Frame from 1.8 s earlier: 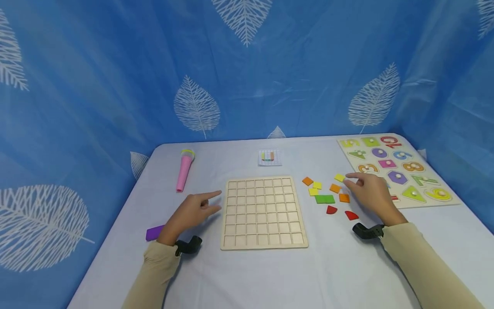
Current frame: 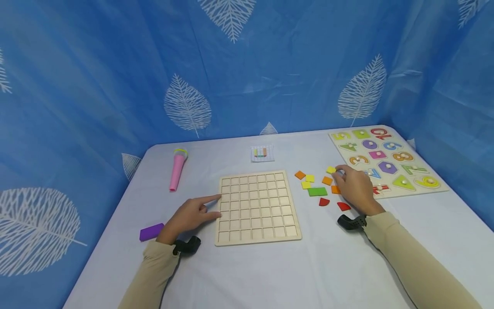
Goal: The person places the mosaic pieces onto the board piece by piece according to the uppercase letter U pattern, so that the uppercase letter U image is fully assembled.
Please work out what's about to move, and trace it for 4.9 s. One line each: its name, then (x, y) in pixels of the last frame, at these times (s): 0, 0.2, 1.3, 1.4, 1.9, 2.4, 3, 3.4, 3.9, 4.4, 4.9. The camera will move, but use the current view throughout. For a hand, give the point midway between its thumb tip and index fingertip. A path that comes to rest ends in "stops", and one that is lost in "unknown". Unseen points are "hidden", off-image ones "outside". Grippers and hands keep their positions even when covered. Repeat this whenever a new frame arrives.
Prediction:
yellow square tile: (331, 170) (330, 170) (272, 173) (265, 174) (242, 183) (234, 188) stops
right hand: (338, 172) (337, 172) (276, 174) (269, 175) (244, 184) (238, 188) (239, 187) (241, 186) (269, 188) (311, 179) (316, 177)

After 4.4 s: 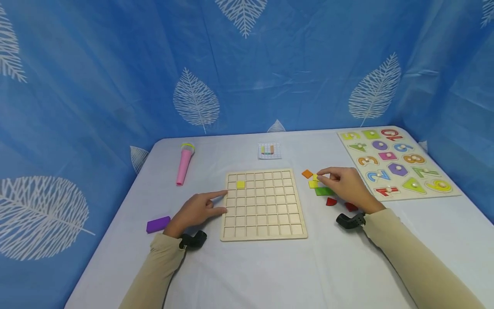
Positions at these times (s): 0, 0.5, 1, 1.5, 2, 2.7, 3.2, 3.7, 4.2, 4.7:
yellow square tile: (316, 177) (317, 177) (317, 177) (317, 177) (314, 176) (291, 178) (278, 182) (260, 188) (242, 193) (240, 192)
right hand: (319, 178) (323, 177) (323, 179) (323, 179) (320, 177) (295, 180) (282, 183) (263, 189) (246, 192) (242, 193)

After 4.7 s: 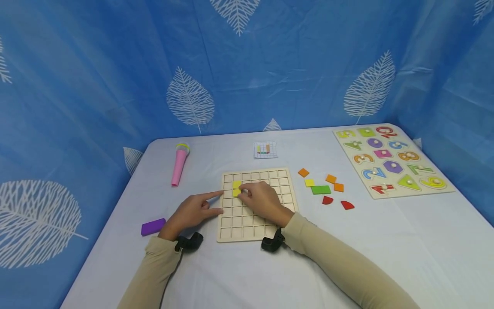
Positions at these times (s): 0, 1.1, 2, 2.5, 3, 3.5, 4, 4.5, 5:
right hand: (239, 194) (244, 191) (299, 174) (314, 181) (313, 183) (313, 184) (312, 184) (311, 184) (308, 184)

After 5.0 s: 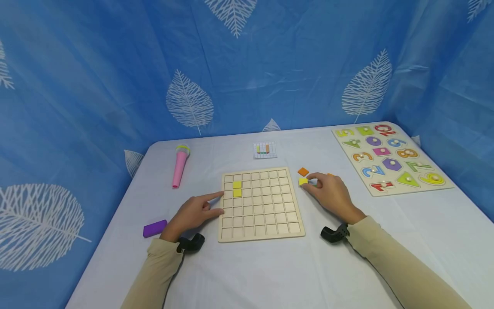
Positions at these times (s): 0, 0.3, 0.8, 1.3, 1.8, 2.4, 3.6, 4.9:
yellow square tile: (303, 181) (298, 183) (284, 192) (264, 197) (249, 200) (239, 201) stops
right hand: (307, 183) (301, 185) (287, 194) (266, 199) (251, 203) (241, 203) (241, 204) (301, 208)

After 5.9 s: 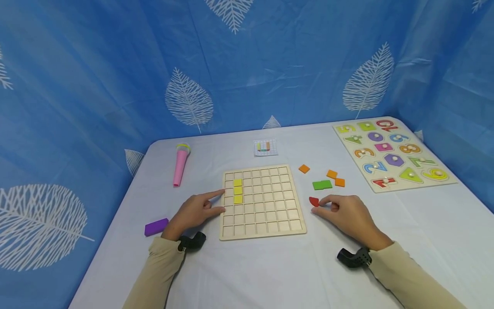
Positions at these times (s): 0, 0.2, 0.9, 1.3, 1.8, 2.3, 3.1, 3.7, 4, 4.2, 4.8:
red quarter-circle tile: (314, 202) (313, 201) (313, 201) (313, 200) (308, 202) (294, 205) (264, 210) (245, 211) (240, 210) stops
right hand: (320, 208) (319, 209) (319, 206) (318, 205) (312, 206) (298, 208) (267, 213) (248, 213) (243, 212) stops

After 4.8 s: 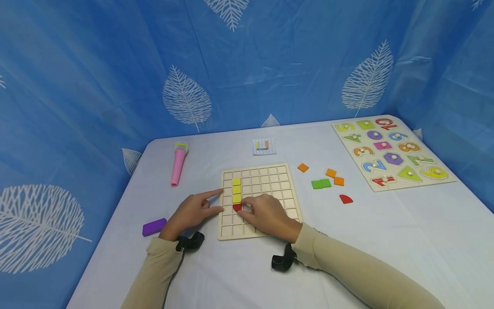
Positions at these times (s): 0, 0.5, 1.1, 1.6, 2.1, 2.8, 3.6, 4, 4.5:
right hand: (240, 210) (241, 209) (243, 210) (264, 208) (294, 208) (318, 191) stops

